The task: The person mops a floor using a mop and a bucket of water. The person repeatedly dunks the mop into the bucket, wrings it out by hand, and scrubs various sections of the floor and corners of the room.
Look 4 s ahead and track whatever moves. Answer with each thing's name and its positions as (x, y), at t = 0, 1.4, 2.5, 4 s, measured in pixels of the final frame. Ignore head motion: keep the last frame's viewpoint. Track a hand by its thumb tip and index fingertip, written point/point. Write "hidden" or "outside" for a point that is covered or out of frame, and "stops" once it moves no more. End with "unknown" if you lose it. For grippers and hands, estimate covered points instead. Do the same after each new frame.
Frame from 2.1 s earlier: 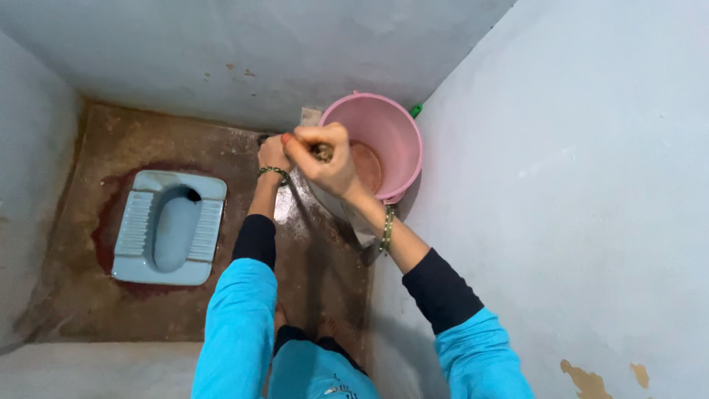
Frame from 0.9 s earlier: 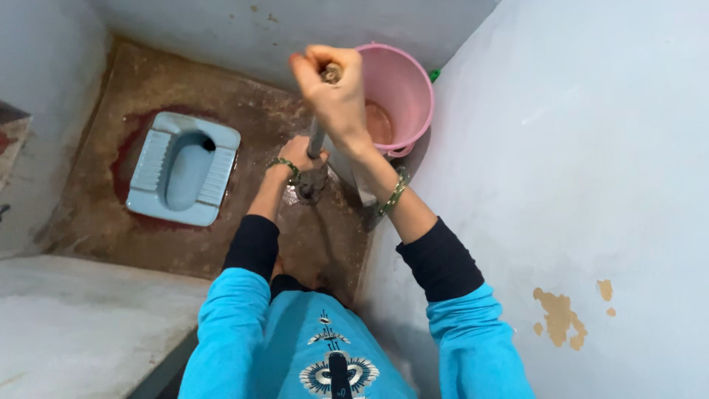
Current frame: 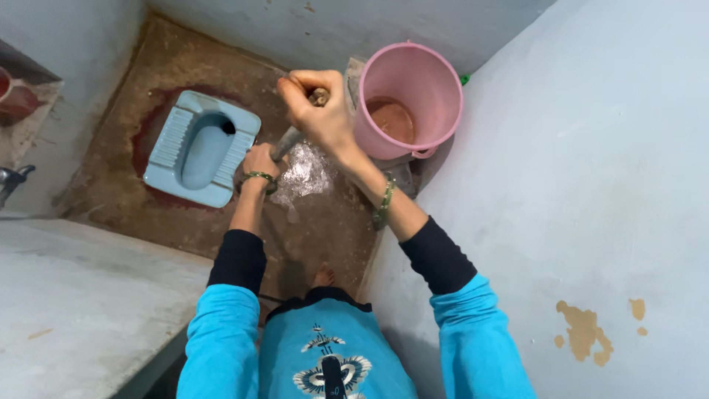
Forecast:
string mop with wooden handle: (279, 150) (395, 191) (369, 209) (419, 232)
left hand: (285, 156)/(279, 157) (389, 197)/(378, 185) (357, 207)/(346, 203) (402, 231)/(392, 220)
right hand: (284, 83)/(301, 110) (501, 129)/(490, 158) (472, 140)/(477, 179) (530, 207)/(533, 246)

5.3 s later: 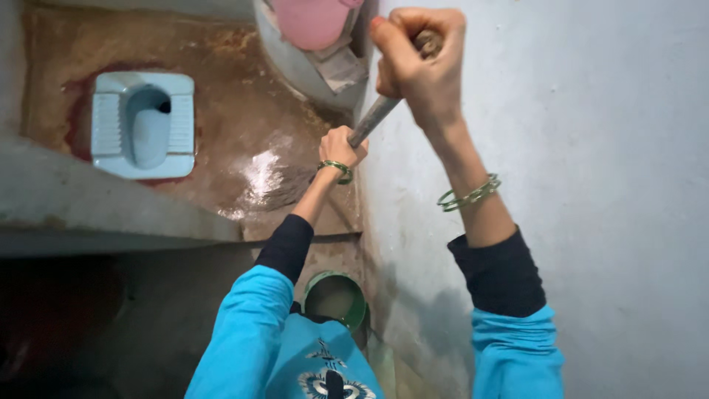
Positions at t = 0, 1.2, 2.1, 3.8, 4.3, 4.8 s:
string mop with wooden handle: (358, 136) (390, 158) (321, 210) (393, 174) (501, 237) (409, 299)
left hand: (364, 138)/(355, 140) (392, 166)/(385, 168) (329, 211)/(313, 203) (406, 175)/(389, 180) (516, 244)/(489, 252) (401, 284)/(392, 286)
right hand: (379, 22)/(408, 66) (439, 58)/(453, 93) (379, 119)/(386, 153) unknown

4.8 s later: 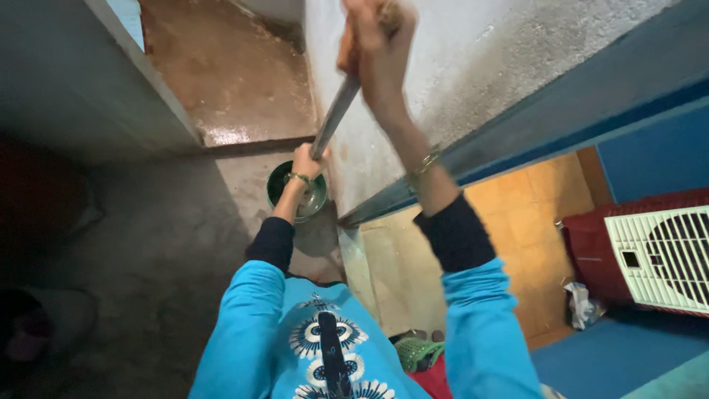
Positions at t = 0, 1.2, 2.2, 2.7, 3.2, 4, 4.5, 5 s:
string mop with wooden handle: (320, 145) (332, 140) (335, 138) (348, 138) (383, 139) (382, 234) (360, 278) (354, 283)
left hand: (328, 149)/(321, 153) (341, 145)/(330, 152) (354, 148)/(347, 146) (364, 141)/(346, 152) (404, 156)/(386, 154) (401, 239)/(401, 228) (409, 336)/(414, 321) (358, 338)/(361, 320)
right hand: outside/(361, 42) (367, 11)/(372, 51) outside/(392, 31) (406, 10)/(413, 54) outside/(500, 42) (365, 177)/(365, 165) (334, 257)/(350, 250) (333, 272)/(337, 278)

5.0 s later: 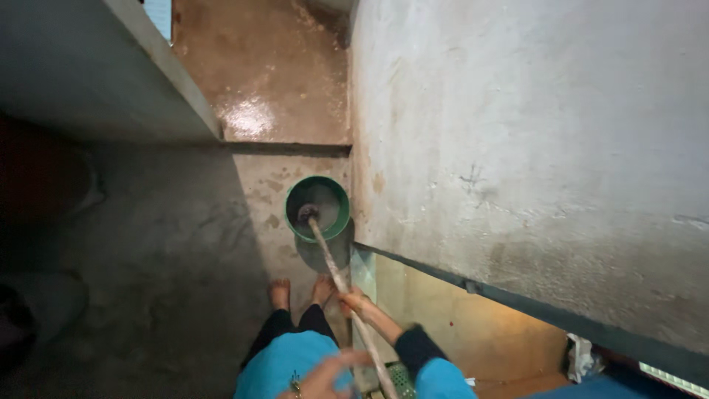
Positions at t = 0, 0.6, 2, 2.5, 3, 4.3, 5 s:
string mop with wooden handle: (349, 304) (352, 304) (353, 293) (353, 291) (350, 295) (348, 258) (336, 272)
left hand: (346, 369)/(352, 347) (342, 237)/(347, 248) (311, 200)/(313, 198) (313, 199)/(308, 196) (322, 175)/(320, 176) (300, 163)/(316, 168) (312, 166)/(319, 167)
right hand: (327, 289)/(330, 295) (367, 334)/(360, 348) (322, 220)/(315, 221) (325, 222)/(319, 223) (325, 223)/(319, 223) (346, 246)/(333, 249) (340, 230)/(318, 242)

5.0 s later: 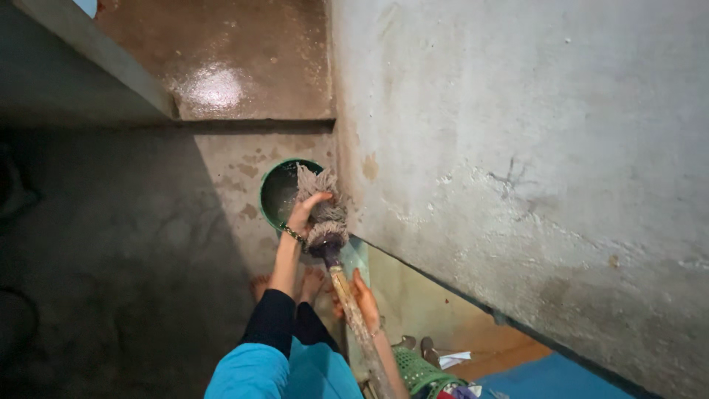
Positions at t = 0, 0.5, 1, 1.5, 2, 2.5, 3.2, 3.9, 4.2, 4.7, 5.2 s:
string mop with wooden handle: (357, 324) (351, 330) (351, 322) (356, 319) (358, 322) (351, 326) (342, 325) (341, 329) (342, 333) (337, 338) (345, 338)
left hand: (320, 195)/(328, 194) (293, 193)/(304, 196) (300, 185)/(305, 183) (326, 183)/(322, 193) (322, 185)/(310, 192) (286, 213)/(305, 207) (298, 186)/(305, 187) (297, 182)/(309, 194) (282, 208)/(302, 206) (296, 200)/(300, 197) (289, 192)/(294, 205)
right hand: (358, 271)/(332, 287) (359, 225)/(328, 223) (353, 199)/(333, 197) (336, 190)/(333, 189) (343, 192)/(339, 190) (336, 200)/(339, 190) (295, 192)/(300, 186) (327, 185)/(327, 189) (339, 195)/(334, 194) (306, 193)/(310, 183) (297, 188)/(302, 187)

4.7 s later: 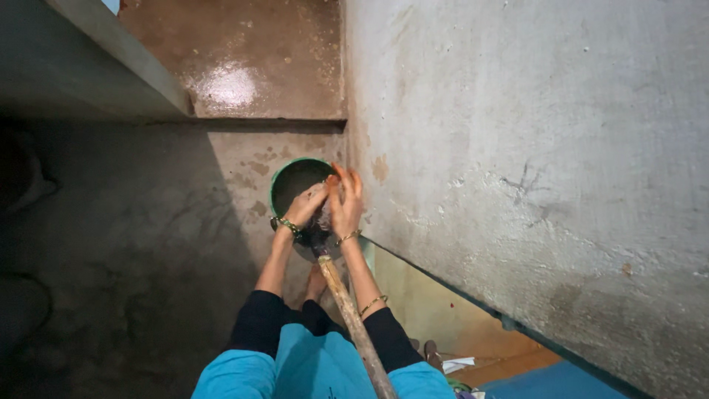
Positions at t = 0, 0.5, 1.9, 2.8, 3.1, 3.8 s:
string mop with wooden handle: (357, 328) (363, 328) outside (283, 384) (277, 305) (270, 241)
left hand: (320, 188)/(322, 186) (312, 180)/(315, 193) (234, 301)/(223, 283) (291, 375)/(290, 323) (270, 297)/(271, 285) (276, 202)/(282, 186)
right hand: (333, 181)/(337, 171) (323, 176)/(328, 175) (280, 365)/(268, 352) outside/(269, 371) unknown

